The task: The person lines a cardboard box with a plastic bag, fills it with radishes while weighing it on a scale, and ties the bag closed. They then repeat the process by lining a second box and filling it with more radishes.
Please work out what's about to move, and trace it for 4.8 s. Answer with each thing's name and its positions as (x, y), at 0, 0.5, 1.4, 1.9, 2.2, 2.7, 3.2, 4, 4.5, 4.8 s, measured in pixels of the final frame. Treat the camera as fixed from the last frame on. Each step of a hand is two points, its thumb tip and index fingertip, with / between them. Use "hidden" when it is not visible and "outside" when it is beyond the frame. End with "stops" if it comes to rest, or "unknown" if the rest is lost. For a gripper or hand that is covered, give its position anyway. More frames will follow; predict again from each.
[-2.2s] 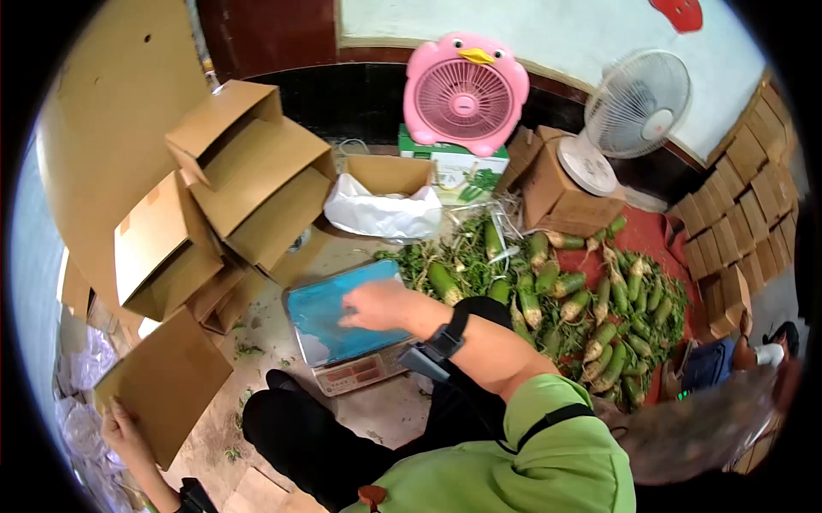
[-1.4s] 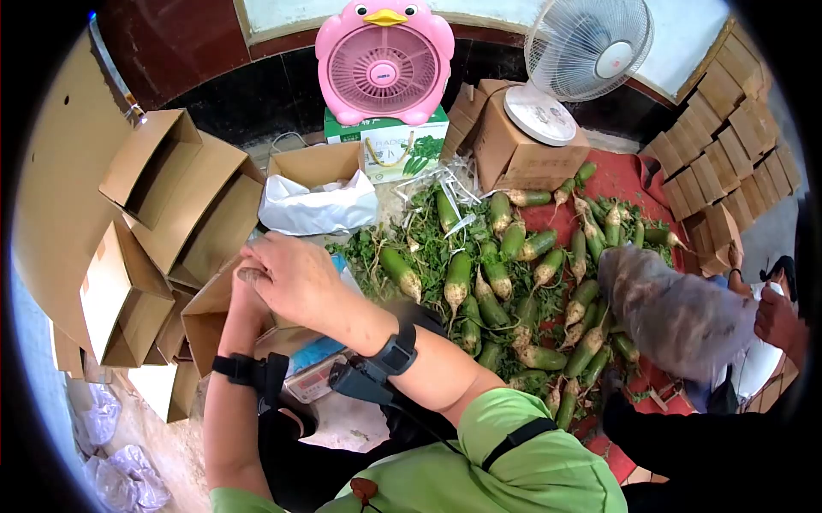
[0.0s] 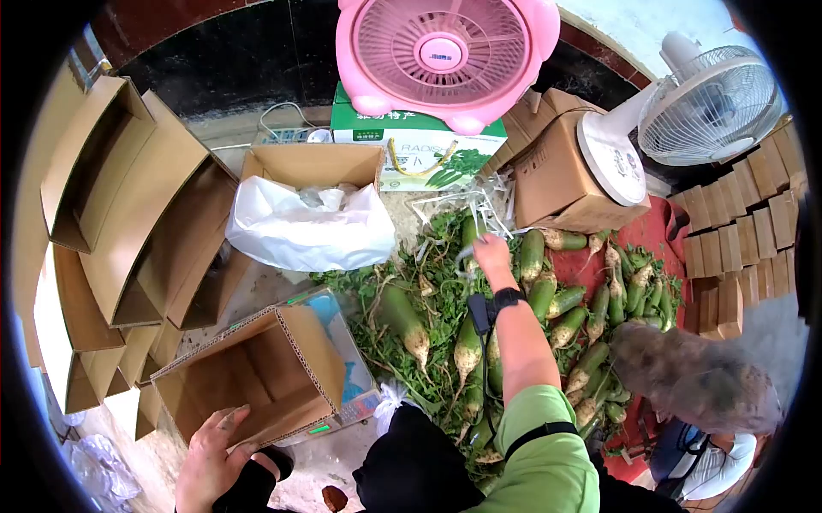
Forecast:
clear plastic bag: (311, 231) (311, 231) (302, 207) (278, 212) (258, 200) (161, 260) (154, 409) (221, 472) (223, 454) (209, 436)
left hand: (254, 446)/(243, 409) (247, 443)/(235, 406) (211, 237)/(250, 249) (215, 182)/(230, 166) (175, 175)/(195, 131) unknown
right hand: (474, 237)/(476, 242) (407, 182)/(412, 171) (333, 130)/(323, 147) (313, 186)/(305, 171) (321, 201)/(321, 195) (258, 210)/(272, 210) (125, 333)/(134, 367) (193, 510)/(156, 457) (179, 492)/(178, 482) (163, 447)/(174, 442)

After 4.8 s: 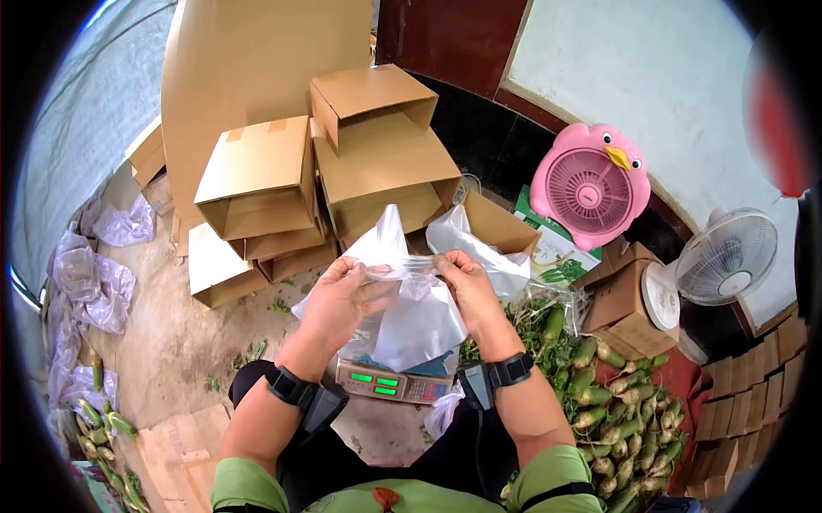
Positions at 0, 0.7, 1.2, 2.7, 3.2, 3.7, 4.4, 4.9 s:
clear plastic bag: (396, 298) (413, 264) (395, 275) (390, 276) (417, 309) (422, 320) (418, 293) (409, 309)
left hand: (365, 261)/(366, 260) (355, 280)/(353, 272) (285, 259)/(270, 220) (278, 288)/(286, 275) (351, 249)/(359, 250) (412, 271)/(403, 279) (358, 227)/(355, 235) (340, 266)/(337, 267)
right hand: (431, 256)/(430, 262) (500, 236)/(495, 238) (512, 221)/(498, 234) (497, 280)/(494, 262) (496, 280)/(488, 271) (448, 309)/(458, 305) (482, 259)/(484, 261) (481, 281)/(482, 281)

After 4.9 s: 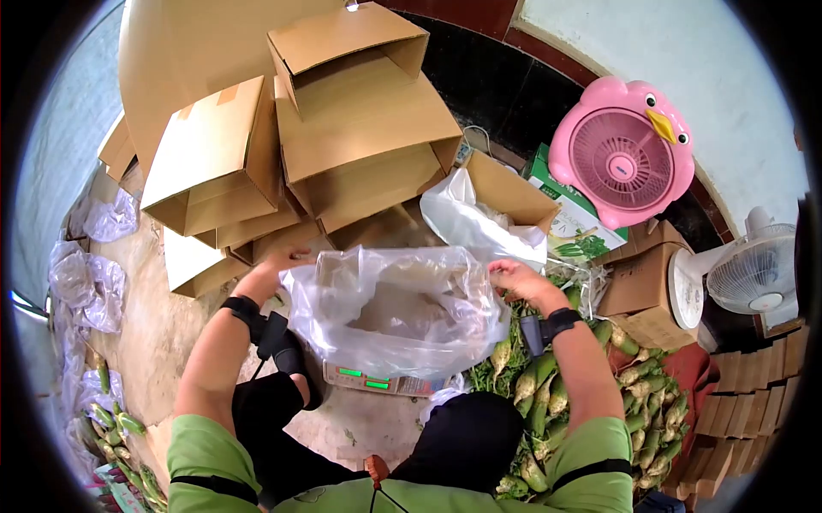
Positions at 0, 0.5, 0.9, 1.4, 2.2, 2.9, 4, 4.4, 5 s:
clear plastic bag: (396, 308) (395, 313) (392, 308) (395, 290) (401, 301) (395, 308) (396, 312) (402, 308) (438, 339)
left hand: (312, 256)/(311, 254) (294, 332)/(304, 310) (297, 365)/(308, 356) (284, 310)/(289, 306) (419, 327)/(428, 305) (367, 315)/(366, 315) (417, 289)/(421, 269) (359, 281)/(360, 234) (363, 384)/(386, 347)
right hand: (486, 274)/(487, 271) (502, 351)/(498, 335) (488, 358)/(475, 351) (482, 319)/(476, 315) (484, 294)/(479, 272) (472, 302)/(477, 270) (471, 298)/(472, 275) (477, 288)/(476, 274) (512, 454)/(508, 454)

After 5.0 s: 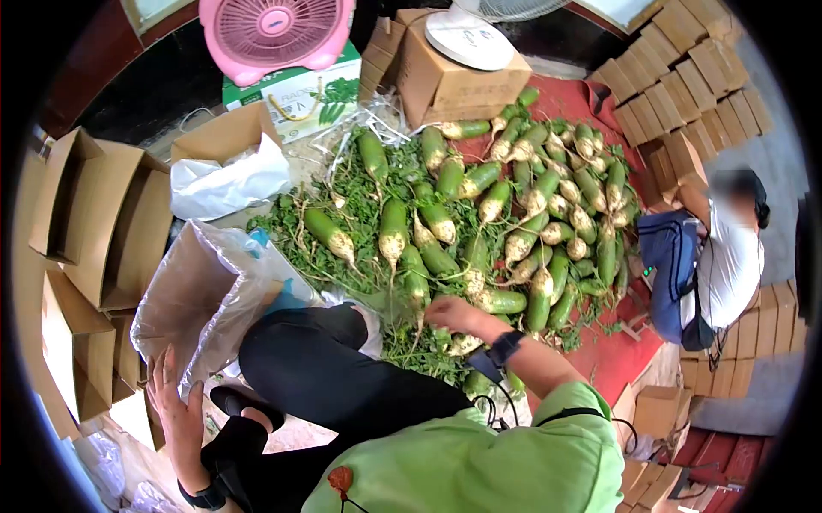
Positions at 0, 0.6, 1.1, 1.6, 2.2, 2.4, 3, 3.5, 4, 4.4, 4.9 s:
open brown cardboard box: (205, 305) (207, 302) (205, 301) (202, 304) (201, 300) (205, 299) (204, 294) (200, 295) (181, 310) stops
clear plastic bag: (205, 305) (206, 300) (204, 301) (202, 303) (203, 298) (206, 298) (204, 292) (199, 294) (181, 310) stops
green radish: (434, 214) (434, 214) (434, 214) (434, 214) (434, 214) (434, 214) (429, 205) (393, 211) (272, 215) (291, 217) (362, 137)
left hand: (194, 387)/(174, 349) (191, 365)/(175, 331) (203, 359)/(193, 325) (208, 356)/(194, 328) (213, 359)/(196, 330) (215, 363)/(198, 332) (215, 362)/(197, 326) (205, 349)/(189, 318) (243, 188)/(238, 168) (239, 154)/(245, 163) (269, 226)/(262, 205)
right hand: (427, 316)/(428, 317) (488, 360)/(490, 362) (483, 320)/(483, 319) (476, 297)/(481, 299) (400, 268)/(390, 262) (428, 235)/(429, 226) (429, 225)/(447, 211) (400, 225)/(398, 219) (302, 259)/(299, 203) (307, 259)/(303, 214) (355, 168)/(367, 138)

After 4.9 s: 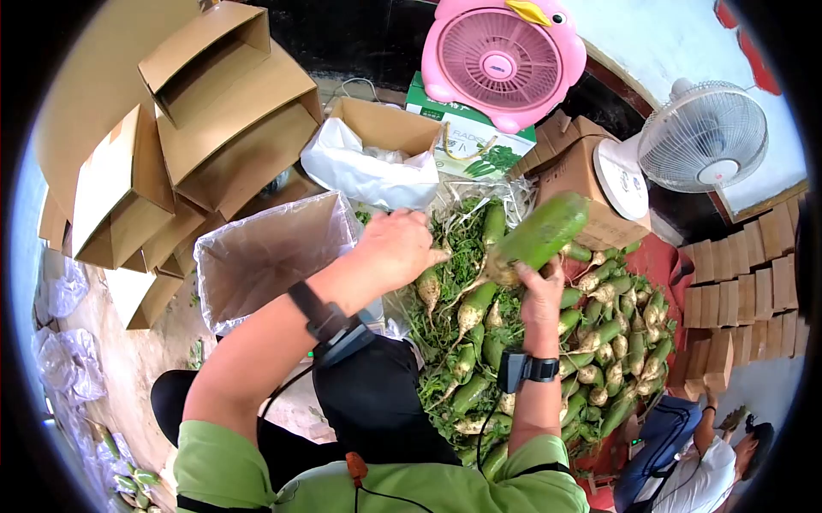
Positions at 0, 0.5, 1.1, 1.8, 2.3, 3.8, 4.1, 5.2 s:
open brown cardboard box: (276, 263) (276, 263) (279, 275) (290, 274) (290, 276) (290, 253) (310, 257) (284, 262)
clear plastic bag: (276, 263) (276, 263) (279, 275) (290, 274) (290, 276) (287, 246) (314, 246) (278, 253)
green radish: (537, 239) (418, 118) (286, 277) (293, 302) (301, 305) hidden hidden hidden
left hand: (423, 258)/(422, 234) (212, 286)/(207, 258) (209, 312)/(205, 256) (212, 312)/(210, 252) (214, 313)/(210, 252) (188, 324)/(191, 302) (228, 303)/(219, 253) (212, 277)/(197, 233)
right hand: (519, 261)/(534, 238) (363, 202)/(358, 130) (301, 281)/(289, 268) (309, 299)/(306, 289) (305, 296)/(294, 285) (233, 382)/(236, 362) (339, 351)/(343, 335) (536, 422)/(536, 424)

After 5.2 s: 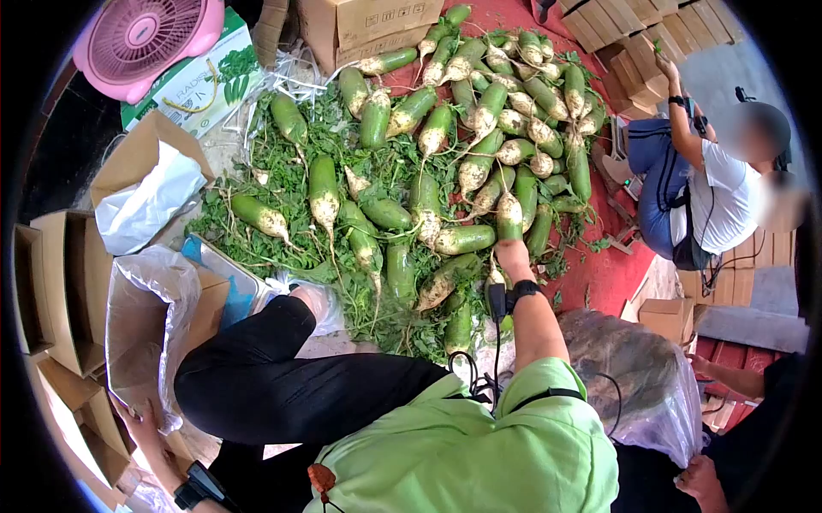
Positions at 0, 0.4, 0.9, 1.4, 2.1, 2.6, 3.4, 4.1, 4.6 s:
clear plastic bag: (152, 333) (152, 332) (154, 335) (158, 337) (166, 336) stops
green radish: (500, 301) (496, 295) (492, 288) (457, 282) (93, 318) hidden (81, 452) (104, 414) (123, 391)
left hand: (141, 399)/(109, 386) (142, 398)/(112, 386) (142, 397)/(113, 387) (135, 404)/(106, 395) (118, 387)/(98, 367) (112, 408)/(98, 389) (130, 440)/(117, 431) (154, 432)/(125, 406) (158, 434)/(125, 407)
right hand: (495, 240)/(498, 241) (473, 243)/(472, 235) (481, 265)/(485, 264) (471, 230)/(467, 240) (277, 59)/(264, 74) (34, 193)/(35, 212) (99, 403)/(107, 398) (147, 387)/(155, 377) (156, 380)/(163, 370)

